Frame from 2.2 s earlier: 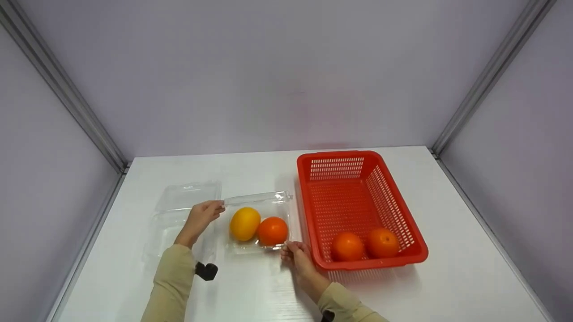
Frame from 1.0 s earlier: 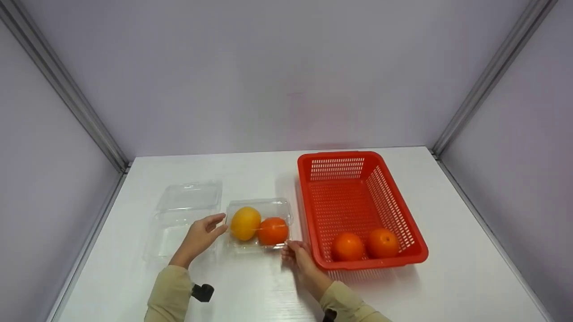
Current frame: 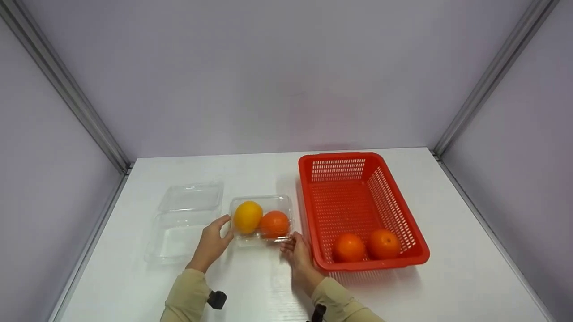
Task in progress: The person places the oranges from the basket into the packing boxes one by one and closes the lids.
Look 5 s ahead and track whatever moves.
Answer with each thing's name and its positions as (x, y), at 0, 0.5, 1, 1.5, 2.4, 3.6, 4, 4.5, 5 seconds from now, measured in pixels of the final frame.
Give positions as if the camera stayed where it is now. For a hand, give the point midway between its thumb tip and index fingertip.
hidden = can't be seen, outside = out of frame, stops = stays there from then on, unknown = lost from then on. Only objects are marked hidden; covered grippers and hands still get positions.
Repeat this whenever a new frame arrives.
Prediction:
clear plastic box with yellow and orange fruit: (262, 220) (263, 219) (264, 219) (265, 219) (266, 219) (268, 215) (268, 207) (269, 197) (269, 196)
left hand: (234, 223) (235, 222) (234, 223) (235, 230) (236, 234) (239, 231) (241, 222) (244, 214) (243, 210)
right hand: (291, 230) (294, 228) (291, 230) (293, 230) (293, 229) (295, 228) (287, 238) (272, 245) (280, 242)

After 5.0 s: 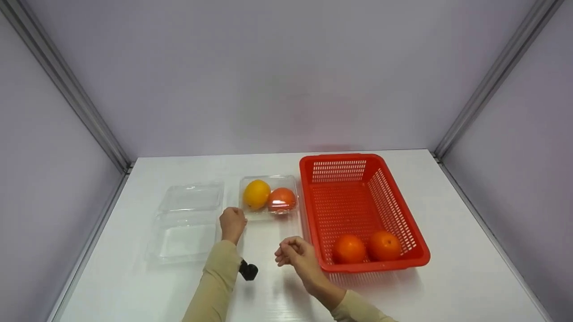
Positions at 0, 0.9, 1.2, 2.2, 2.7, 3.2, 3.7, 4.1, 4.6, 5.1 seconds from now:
empty clear clamshell box: (187, 222) (188, 222) (191, 222) (200, 222) stops
left hand: (243, 210) (222, 216) (224, 218) (241, 217) (254, 214) (263, 213) (274, 208) (285, 210) (307, 213) (324, 222)
right hand: (280, 243) (334, 216) (365, 206) (420, 213) (411, 216) (406, 218) stops

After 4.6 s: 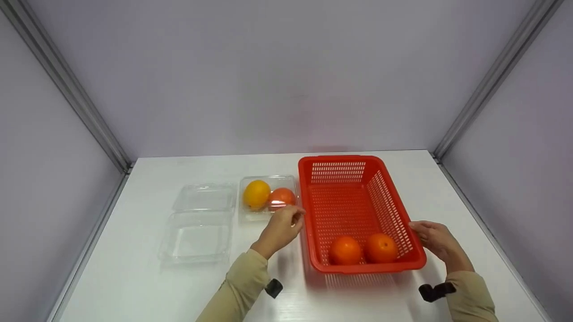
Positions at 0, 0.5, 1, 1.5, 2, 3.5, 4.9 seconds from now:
left hand: (304, 216) (322, 224) (336, 235) (344, 241) (346, 246) (346, 247) (352, 242)

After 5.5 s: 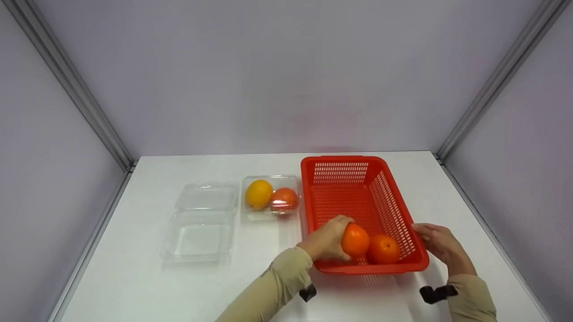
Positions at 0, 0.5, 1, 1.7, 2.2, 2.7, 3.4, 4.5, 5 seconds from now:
orange: (355, 241) (352, 237) (349, 237) (342, 233) (336, 230) (331, 227) (324, 225) (311, 221) (302, 220)
left hand: (353, 238) (351, 236) (348, 235) (344, 231) (337, 229) (332, 226) (325, 224) (313, 220) (304, 219)

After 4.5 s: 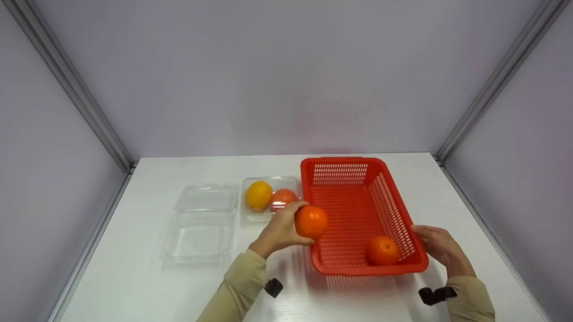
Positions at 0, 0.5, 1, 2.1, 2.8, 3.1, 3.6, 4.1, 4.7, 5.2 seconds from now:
orange: (311, 222) (301, 221) (292, 221) (273, 218) (259, 218) (253, 219) (245, 221) (238, 221) (233, 221) (229, 221)
left hand: (312, 221) (304, 220) (294, 220) (276, 217) (262, 217) (256, 217) (249, 219) (241, 219) (236, 218) (232, 219)

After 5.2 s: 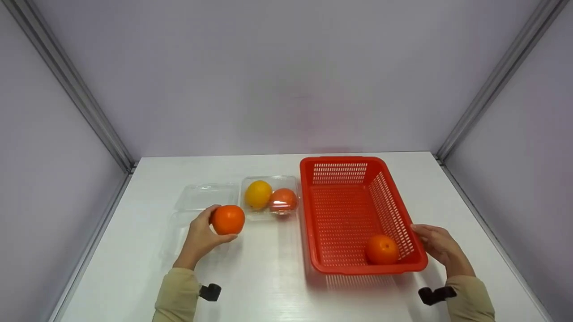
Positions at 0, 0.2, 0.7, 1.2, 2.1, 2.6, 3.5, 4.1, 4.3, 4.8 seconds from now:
orange: (228, 220) (227, 220) (224, 222) (218, 221) (204, 218) (198, 220) (193, 223) stops
left hand: (232, 219) (230, 218) (228, 219) (222, 219) (207, 217) (201, 218) (195, 222) (191, 224) stops

